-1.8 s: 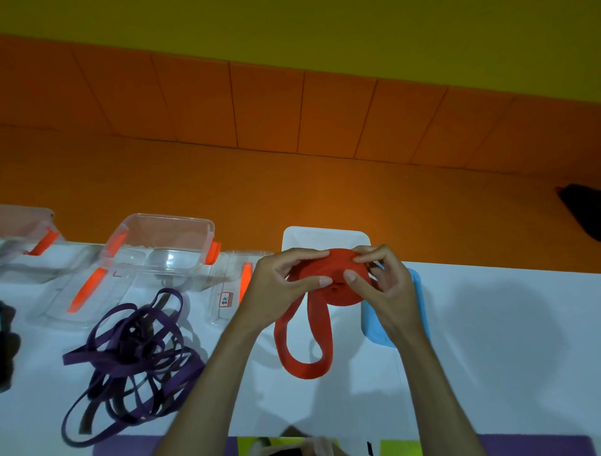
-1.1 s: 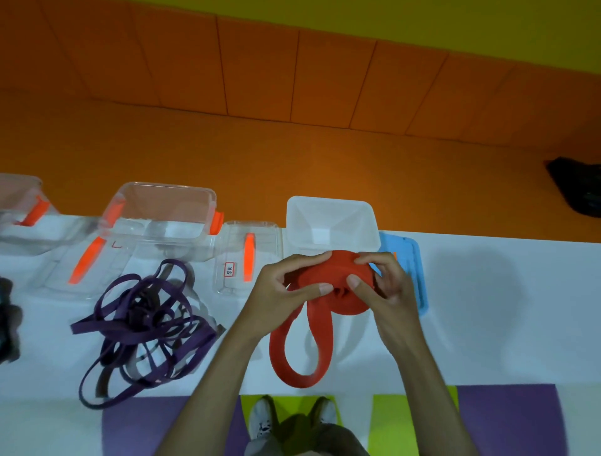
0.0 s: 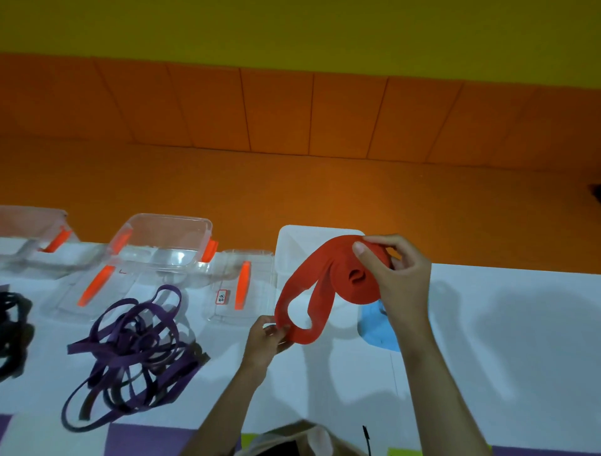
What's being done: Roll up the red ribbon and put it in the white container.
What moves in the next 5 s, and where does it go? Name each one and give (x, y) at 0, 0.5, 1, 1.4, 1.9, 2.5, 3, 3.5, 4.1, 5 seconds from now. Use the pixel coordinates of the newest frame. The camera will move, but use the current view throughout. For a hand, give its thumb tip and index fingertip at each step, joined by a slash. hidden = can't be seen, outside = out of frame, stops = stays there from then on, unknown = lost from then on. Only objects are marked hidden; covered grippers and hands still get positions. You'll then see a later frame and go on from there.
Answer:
red ribbon: (349, 275) (394, 285) (377, 297) (384, 316) (379, 314) (371, 303) (364, 300) (360, 309) (366, 317) (362, 302)
left hand: (289, 330)/(283, 328) (273, 324)/(277, 333) (304, 307)/(299, 288) (359, 306)/(358, 281) (362, 310)/(350, 288) (354, 302)/(347, 273) (347, 295)/(340, 267) (358, 304)/(342, 268) (355, 299)/(349, 281) (339, 289)/(328, 279)
right hand: (359, 248)/(366, 241) (410, 256)/(417, 255) (377, 278)/(386, 265) (379, 298)/(385, 279) (386, 293)/(403, 284) (380, 285)/(388, 271) (374, 280)/(378, 271) (362, 290)/(380, 289) (365, 290)/(375, 282) (367, 278)/(373, 273)

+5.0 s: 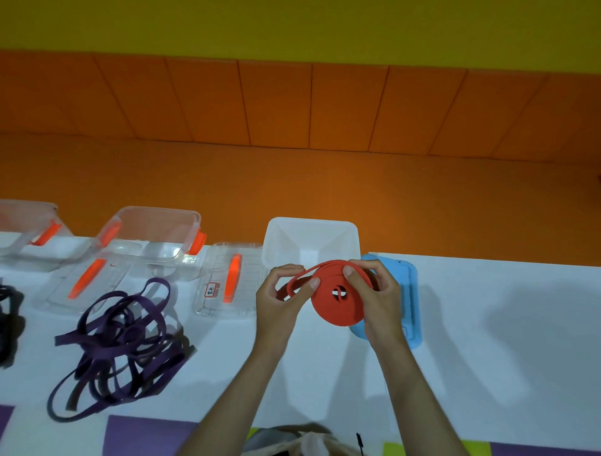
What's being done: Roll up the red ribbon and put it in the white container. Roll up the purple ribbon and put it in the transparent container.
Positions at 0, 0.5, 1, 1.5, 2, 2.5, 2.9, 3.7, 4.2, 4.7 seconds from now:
red ribbon: (339, 293) (329, 279) (320, 239) (316, 259) (315, 258) stops
purple ribbon: (122, 346) (122, 346) (122, 346) (122, 346) (122, 346) (122, 346) (122, 346) (149, 354) (127, 347) (101, 327)
left hand: (315, 280)/(305, 269) (309, 281)/(298, 272) (309, 232)/(300, 228) (312, 254)/(303, 251) (308, 254)/(303, 248) (290, 241)/(293, 239) (235, 314)/(240, 311) (103, 361)/(110, 346) (65, 310)/(71, 302) (59, 270)/(68, 263)
right hand: (345, 268)/(351, 263) (345, 263)/(350, 262) (332, 234)/(335, 241) (327, 256)/(332, 256) (323, 257)/(327, 258) (324, 249)/(324, 246) (281, 310)/(279, 304) (135, 358)/(135, 330) (88, 314)/(92, 306) (22, 239)/(31, 229)

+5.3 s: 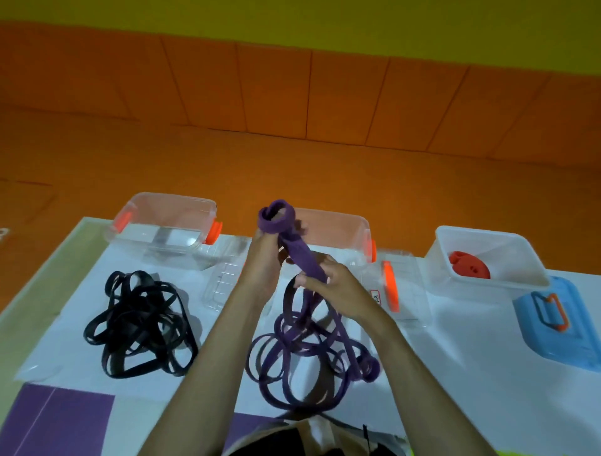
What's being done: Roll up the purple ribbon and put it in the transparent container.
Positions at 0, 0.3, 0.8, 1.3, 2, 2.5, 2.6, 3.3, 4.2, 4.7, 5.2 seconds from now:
purple ribbon: (307, 327) (309, 324) (311, 322) (315, 317) (310, 314) (327, 309) (327, 307) (336, 293) (339, 292) (321, 289) (335, 295)
left hand: (288, 214)/(299, 220) (312, 262)/(315, 252) (279, 258)/(275, 260) (306, 263)/(319, 259) (309, 237)/(300, 249) (337, 201)/(339, 216) (342, 192)/(337, 213) (348, 327)/(342, 309) (329, 287)/(352, 266) (343, 276)/(328, 294) (328, 318)/(324, 286)
right hand: (297, 275)/(293, 281) (323, 229)/(303, 248) (371, 220)/(348, 226) (359, 206)/(332, 204) (425, 185)/(395, 190) (363, 210)/(341, 216) (350, 220)/(324, 223) (373, 218)/(353, 224) unknown

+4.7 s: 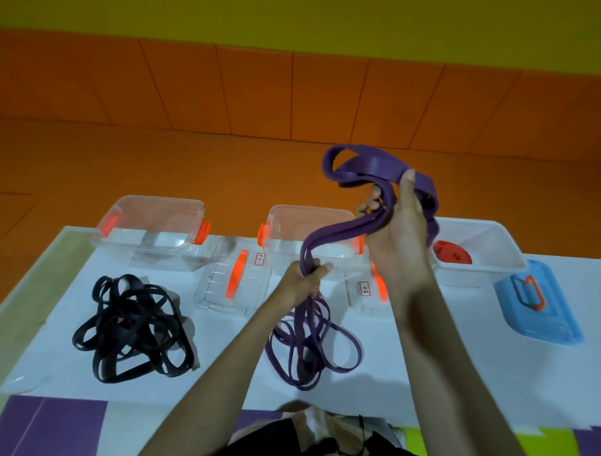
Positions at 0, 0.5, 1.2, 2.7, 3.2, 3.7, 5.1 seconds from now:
purple ribbon: (312, 282) (325, 286) (323, 300) (327, 277) (327, 253) (309, 284) (303, 323)
left hand: (332, 265)/(319, 284) (320, 308)/(314, 278) (255, 339)/(252, 328) (327, 324)/(306, 276) (336, 266)/(323, 300) (305, 247)/(289, 253) (335, 283)/(331, 292)

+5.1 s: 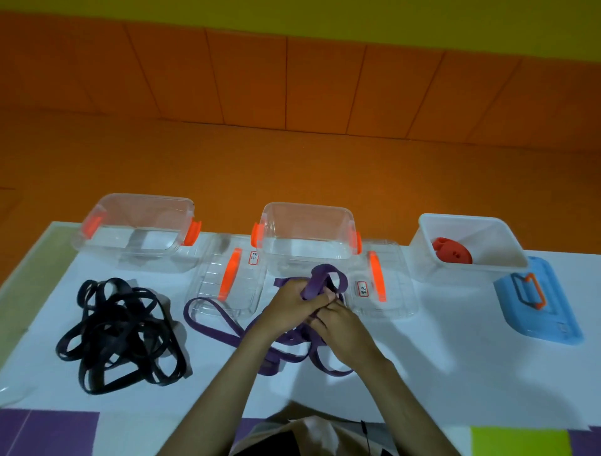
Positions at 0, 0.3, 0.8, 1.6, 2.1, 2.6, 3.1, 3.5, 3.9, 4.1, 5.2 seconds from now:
purple ribbon: (299, 334) (306, 325) (302, 329) (300, 328) (301, 332) (300, 343) (310, 344) (314, 335) (316, 327) (317, 321) (317, 316)
left hand: (332, 291)/(329, 300) (321, 292)/(319, 302) (318, 282)/(321, 297) (320, 312)/(315, 299) (318, 312)/(297, 301) (321, 304)/(332, 277) (336, 272)/(341, 284) (348, 282)/(339, 268) (341, 273)/(334, 256) (335, 270)/(329, 258) (338, 265)/(331, 263)
right hand: (307, 312)/(303, 307) (342, 288)/(344, 289) (326, 291)/(336, 275) (362, 270)/(355, 265) (354, 284)/(350, 263) (353, 272)/(347, 257) (359, 268)/(343, 255) (353, 266)/(354, 253) (353, 260)/(350, 251) (345, 262)/(341, 257) (352, 261)/(359, 256)

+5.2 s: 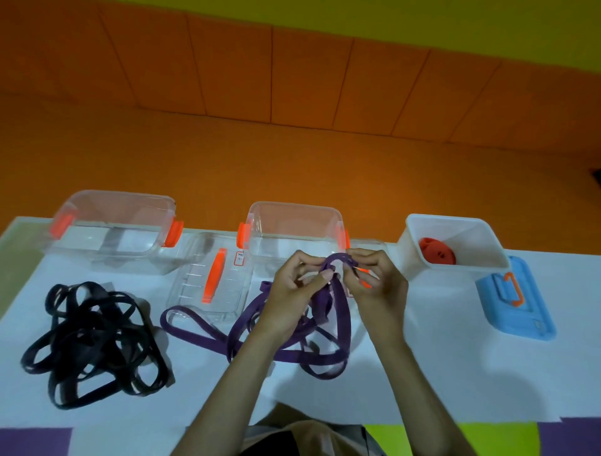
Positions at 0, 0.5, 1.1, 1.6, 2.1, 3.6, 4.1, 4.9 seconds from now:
purple ribbon: (308, 324) (307, 320) (306, 330) (300, 330) (302, 333) (307, 333) (302, 338) (307, 344)
left hand: (329, 272)/(322, 269) (316, 250)/(318, 242) (324, 267)/(320, 241) (316, 268)/(310, 250) (305, 271)/(307, 263) (323, 237)/(323, 224) (325, 253)/(323, 249) (332, 266)/(332, 244)
right hand: (344, 267)/(352, 263) (324, 262)/(338, 266) (326, 256)/(337, 259) (324, 260)/(335, 251) (318, 276)/(328, 265) (347, 241)/(354, 243) (335, 254)/(349, 251) (351, 251)/(358, 242)

